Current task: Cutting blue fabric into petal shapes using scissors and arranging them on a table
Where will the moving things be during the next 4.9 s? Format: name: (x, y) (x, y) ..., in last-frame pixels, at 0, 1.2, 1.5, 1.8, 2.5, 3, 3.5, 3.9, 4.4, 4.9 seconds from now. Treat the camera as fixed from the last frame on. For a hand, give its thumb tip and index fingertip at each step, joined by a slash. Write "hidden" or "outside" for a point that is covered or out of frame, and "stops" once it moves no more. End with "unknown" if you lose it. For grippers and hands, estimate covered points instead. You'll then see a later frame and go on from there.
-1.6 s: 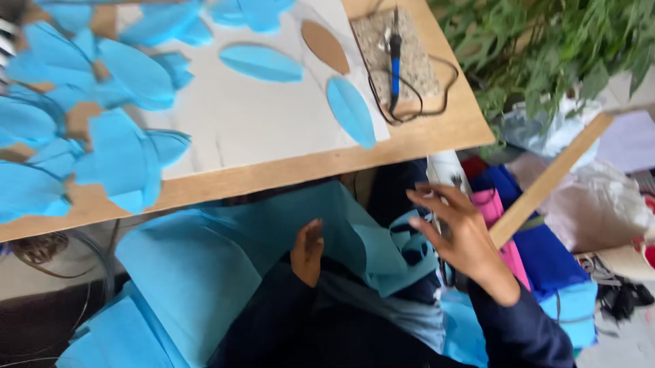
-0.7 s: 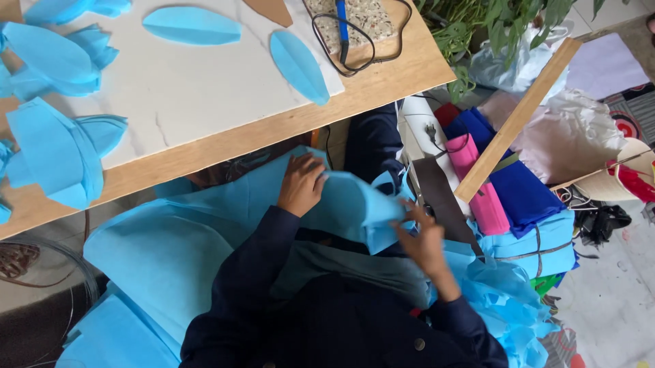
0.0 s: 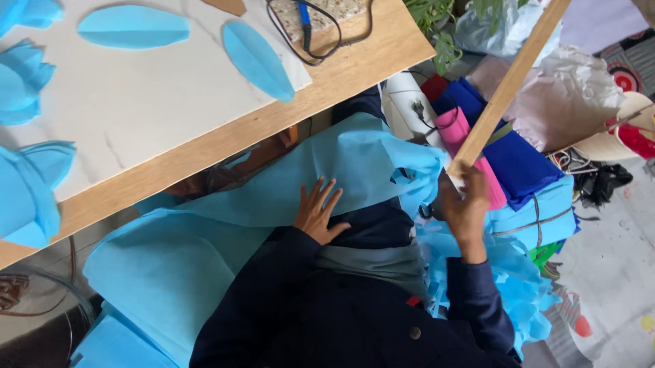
large light blue fabric sheet: (276, 189) (298, 189) (293, 205) (281, 222) (261, 213) (260, 210) (260, 211) (262, 213) (262, 215) (266, 216)
left hand: (348, 223)/(342, 188) (201, 271)/(168, 229) (183, 275)/(196, 262) (219, 282)/(225, 255) (280, 264)/(282, 252) (293, 274)/(293, 272) (330, 243)/(344, 231) (335, 236)/(341, 230) (331, 226)/(328, 231) (329, 222)/(322, 239)
right hand: (444, 178)/(460, 165) outside (494, 233)/(473, 215) (482, 241)/(461, 225) (362, 259)/(355, 224) (367, 253)/(364, 220) (406, 240)/(394, 227) (404, 228)/(393, 228) (400, 216)/(401, 220) (397, 210)/(401, 217)

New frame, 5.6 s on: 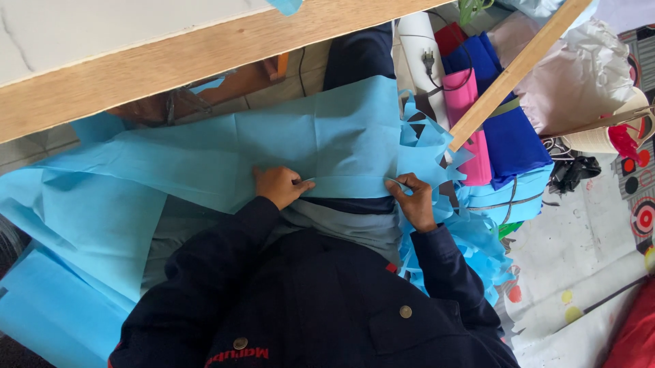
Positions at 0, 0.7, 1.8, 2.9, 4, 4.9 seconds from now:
large light blue fabric sheet: (241, 158) (243, 160) (242, 164) (230, 137) (233, 122) (234, 138)
left hand: (314, 178)/(294, 196) (341, 196)/(360, 187) (296, 214)/(307, 203) (306, 160)/(311, 158) (303, 134)/(298, 130) (301, 151)/(298, 153)
right hand: (390, 181)/(393, 187) (383, 188)/(384, 175) (381, 210)/(380, 189) (372, 179)/(361, 171) (378, 185)/(359, 171) (377, 208)/(366, 191)

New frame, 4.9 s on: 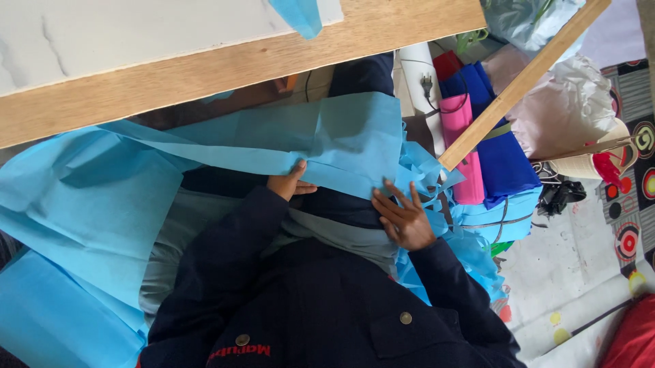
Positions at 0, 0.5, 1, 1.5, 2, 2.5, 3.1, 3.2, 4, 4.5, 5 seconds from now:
large light blue fabric sheet: (244, 143) (241, 144) (235, 139) (223, 138) (204, 133) (196, 134) (135, 143) (133, 144) (142, 145) (164, 139) (173, 143)
blue fabric petal: (298, 12) (298, 12) (298, 12) (298, 12) (298, 12) (298, 12) (298, 12) (298, 12) (298, 12) (298, 12) outside
left hand: (307, 159)/(303, 161) (306, 161)/(301, 162) (345, 184)/(342, 187) (278, 155)/(284, 173) (267, 137)/(271, 168) (247, 137)/(260, 156) (206, 97)/(204, 96) (207, 95)/(203, 92) (231, 159)/(224, 149) (261, 173)/(259, 161) (262, 175)/(261, 165)
right hand: (380, 217)/(369, 200) (359, 194)/(355, 189) (357, 195)/(353, 194) (347, 198)/(346, 197) (300, 173)/(297, 165) (332, 170)/(330, 170) (276, 199)/(277, 197) (270, 202)/(270, 198) (243, 187)/(244, 184) (276, 181)/(283, 179) (300, 39)/(308, 16)

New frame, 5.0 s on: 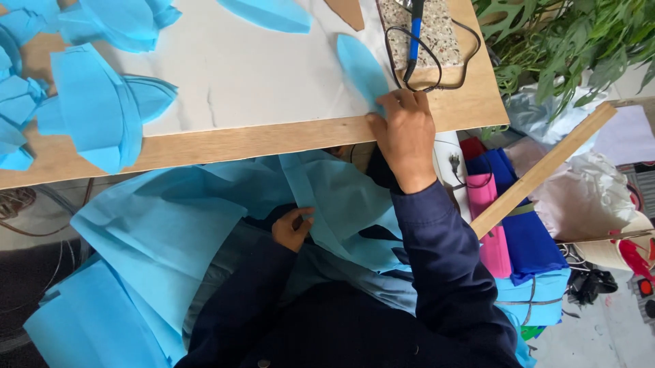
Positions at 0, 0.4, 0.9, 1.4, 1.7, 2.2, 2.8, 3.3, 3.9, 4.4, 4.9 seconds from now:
blue fabric petal: (363, 72) (328, 193) (314, 203) (310, 208) (322, 194) (311, 201) (305, 196) (304, 197) (302, 195) (303, 206) (302, 206)
left hand: (309, 218)/(309, 210) (304, 208)/(316, 215) (309, 206)/(312, 225) (306, 205)/(302, 231) (312, 219)/(313, 205) (307, 215)/(305, 206) (313, 217)/(301, 207) (307, 215)/(296, 202) (305, 216)/(305, 209) (304, 223)/(304, 215) (307, 224)/(304, 209)
right hand: (371, 117)/(380, 103) (347, 218)/(344, 228) (326, 241)/(330, 236) (321, 232)/(331, 226) (332, 215)/(341, 208) (315, 222)/(325, 215) (311, 216)/(321, 208) (310, 216)/(322, 209) (313, 213)/(325, 204) (300, 192)/(304, 185) (296, 192)/(300, 186)

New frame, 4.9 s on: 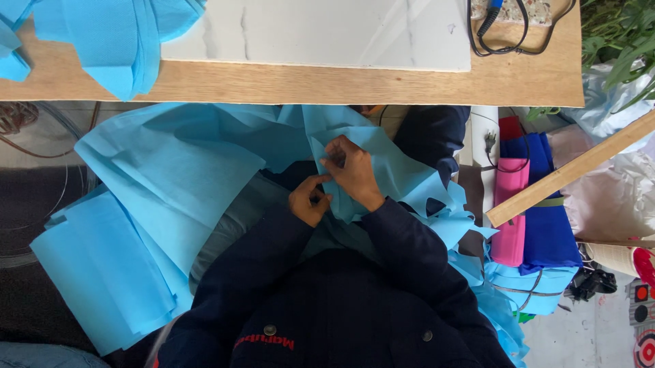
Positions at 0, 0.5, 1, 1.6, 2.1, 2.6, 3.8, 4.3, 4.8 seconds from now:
large light blue fabric sheet: (256, 131) (257, 130) (256, 135) (273, 133) (271, 136) (305, 134) (334, 122) (337, 120) (343, 119)
blue fabric petal: (326, 173) (332, 182) (336, 176) (351, 178) (355, 185) (400, 168) (420, 153) (421, 150) (425, 154)
left hand: (328, 191)/(327, 176) (332, 199)/(322, 170) (337, 194)/(324, 157) (346, 189)/(338, 161) (332, 169)/(335, 161) (380, 155)/(363, 129) (406, 162)/(391, 137) (404, 158)/(388, 132) (408, 163)/(405, 149)
right hand: (323, 157)/(329, 151) (322, 154)/(320, 147) (363, 203)/(359, 193) (369, 211)/(362, 216) (374, 224)/(368, 227) (421, 198)/(415, 201) (450, 160)/(436, 162) (453, 158)/(437, 164) (471, 153)/(447, 163)

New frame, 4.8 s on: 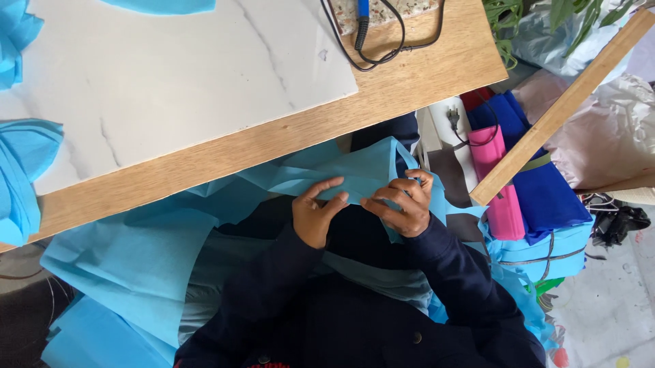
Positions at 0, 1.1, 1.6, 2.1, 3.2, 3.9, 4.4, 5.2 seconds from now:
large light blue fabric sheet: (251, 184) (282, 177) (270, 179) (258, 191) (262, 200) (261, 199) (249, 196) (219, 204)
blue fabric petal: (350, 189) (353, 170) (348, 170) (343, 171) (335, 203) (334, 199) (325, 195) (305, 208)
black-handled scissors: hidden (423, 217) (456, 234) (438, 281) (377, 247) (376, 243) (381, 258) (369, 275)
left hand: (345, 195)/(340, 180) (365, 179)/(357, 166) (359, 174)/(349, 161) (361, 175)/(350, 162) (359, 204)/(349, 190) (358, 204)/(347, 191) (347, 197)/(335, 181) (317, 219)/(306, 186)
right hand: (379, 189)/(363, 201) (430, 228)/(433, 222) (453, 257)/(470, 233) (458, 345)/(445, 281) (371, 269)/(369, 236) (368, 270)/(369, 237) (387, 288)/(370, 258) (388, 308)/(362, 276)

